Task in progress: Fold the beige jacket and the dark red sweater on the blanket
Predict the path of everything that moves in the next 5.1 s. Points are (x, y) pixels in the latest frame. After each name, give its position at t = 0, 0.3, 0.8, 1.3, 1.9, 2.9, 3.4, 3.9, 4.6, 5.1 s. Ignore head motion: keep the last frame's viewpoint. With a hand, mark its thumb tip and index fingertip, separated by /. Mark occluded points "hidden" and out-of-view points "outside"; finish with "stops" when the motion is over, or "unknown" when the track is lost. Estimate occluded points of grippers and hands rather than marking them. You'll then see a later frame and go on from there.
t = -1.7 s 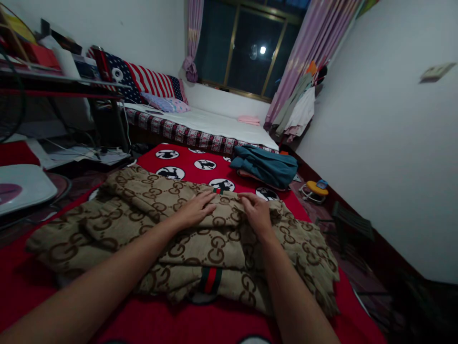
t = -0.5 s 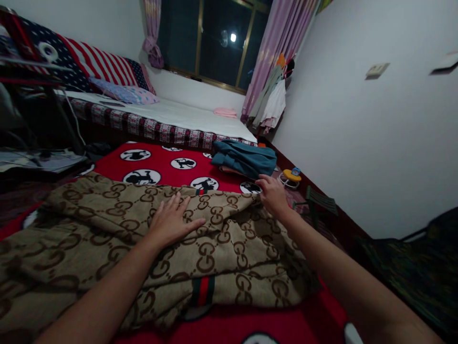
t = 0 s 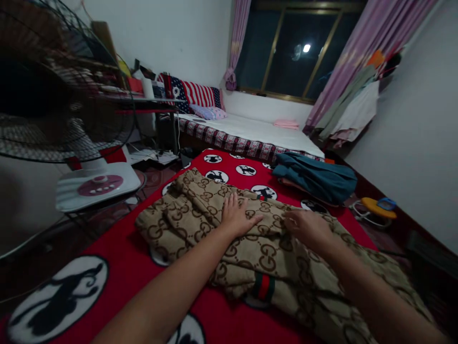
beige patterned jacket: (258, 248) (258, 248) (258, 248) (258, 248) (258, 248) (269, 252) (273, 252) (294, 254) (293, 250) (322, 256)
left hand: (262, 215)/(246, 198) (248, 214)/(246, 201) (217, 208)/(213, 194) (200, 204)/(199, 193) (189, 193)/(172, 184) (189, 192)/(168, 186) (211, 200)/(213, 192) (237, 257)/(246, 249) (237, 294)/(248, 231) (331, 266)/(339, 249)
right hand: (284, 219)/(280, 216) (248, 230)/(247, 214) (249, 232)/(249, 215) (250, 232)/(249, 216) (250, 231)/(249, 216) (250, 232)/(249, 218) (246, 223)/(249, 206) (224, 204)/(240, 198) (283, 195)/(282, 187) (390, 241)/(385, 237)

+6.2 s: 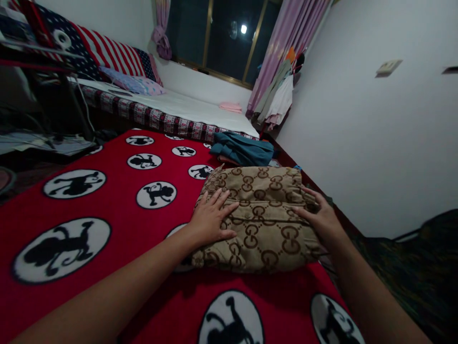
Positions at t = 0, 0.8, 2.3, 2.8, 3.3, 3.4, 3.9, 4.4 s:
beige patterned jacket: (258, 218) (244, 223) (259, 224) (235, 209) (214, 195) (214, 195) (217, 196) (218, 199)
left hand: (235, 235)/(239, 204) (213, 196)/(205, 182) (180, 184)/(185, 181) (88, 133)/(84, 123) unknown
right hand: (289, 210)/(296, 192) (239, 185)/(238, 180) (235, 190)/(235, 192) unknown

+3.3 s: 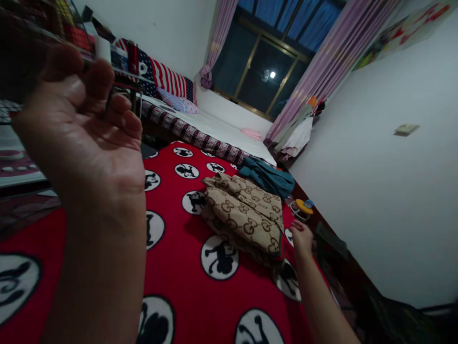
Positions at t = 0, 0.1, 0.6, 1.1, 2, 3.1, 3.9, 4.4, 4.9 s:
left hand: (78, 81)/(72, 51) (102, 85)/(91, 52) (251, 199)/(253, 183) (241, 202)/(239, 188) (211, 189)/(220, 192) (211, 186)/(213, 190) (218, 194)/(225, 187) (221, 201)/(233, 182) (224, 185)/(219, 181)
right hand: (287, 222)/(285, 217) (291, 210)/(291, 202) (258, 203)/(262, 196) (246, 198)/(245, 192) (233, 204)/(233, 198) (230, 205)/(230, 205) (231, 193)/(231, 193) (239, 185)/(237, 190) (240, 188)/(239, 189)

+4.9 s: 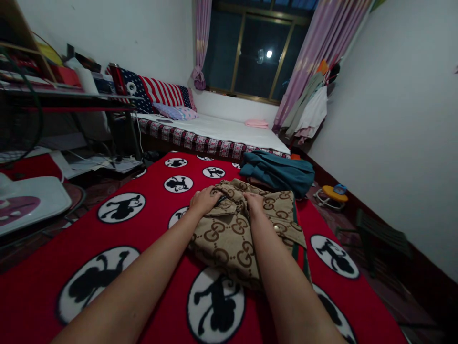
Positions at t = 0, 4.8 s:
beige patterned jacket: (247, 229) (206, 212)
stack of folded teal, pink and yellow clothes: (278, 173) (211, 173)
left hand: (220, 193)/(216, 188) (164, 176)/(149, 169)
right hand: (243, 192)/(242, 193) (168, 216)/(165, 205)

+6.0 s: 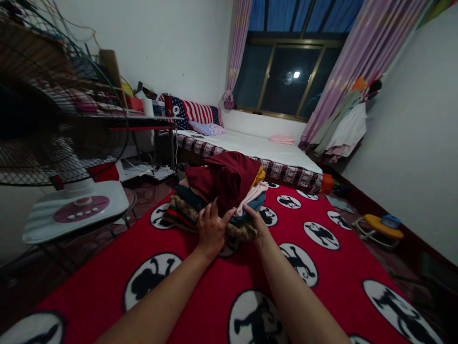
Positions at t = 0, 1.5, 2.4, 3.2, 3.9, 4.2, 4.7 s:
beige patterned jacket: (197, 218) (209, 197) (195, 188) stops
dark red sweater: (223, 177) (230, 165) (238, 163) (250, 239) stops
stack of folded teal, pink and yellow clothes: (250, 194) (244, 186) (236, 182) stops
left hand: (226, 226)/(233, 208) (201, 200)/(214, 191) (236, 174)/(236, 166) (270, 302)/(271, 275) (216, 232)/(209, 215) (217, 235)/(213, 218) (217, 238)/(217, 222)
right hand: (244, 206)/(243, 200) (242, 207)/(245, 203) (257, 260)/(252, 257) (288, 264)/(293, 244) (273, 262)/(274, 250) stops

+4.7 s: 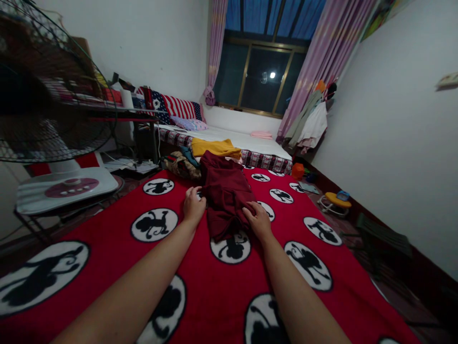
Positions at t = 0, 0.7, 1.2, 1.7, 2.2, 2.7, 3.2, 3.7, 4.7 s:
dark red sweater: (225, 194) (244, 206) (247, 205) (230, 205) (230, 207) (232, 207) (245, 221) (245, 231) (241, 224)
left hand: (202, 198)/(201, 188) (206, 194)/(205, 187) (235, 210)/(235, 195) (160, 180)/(161, 174) (199, 223)/(204, 209) (209, 211)/(207, 213) (233, 207)/(237, 200) (226, 215)/(236, 209) (232, 189)/(232, 185)
right hand: (245, 208)/(245, 204) (298, 202)/(301, 195) (266, 211)/(268, 206) (295, 209)/(310, 204) (219, 239)/(221, 217) (240, 211)/(240, 213) (289, 205)/(283, 208) (296, 207)/(300, 206) unknown

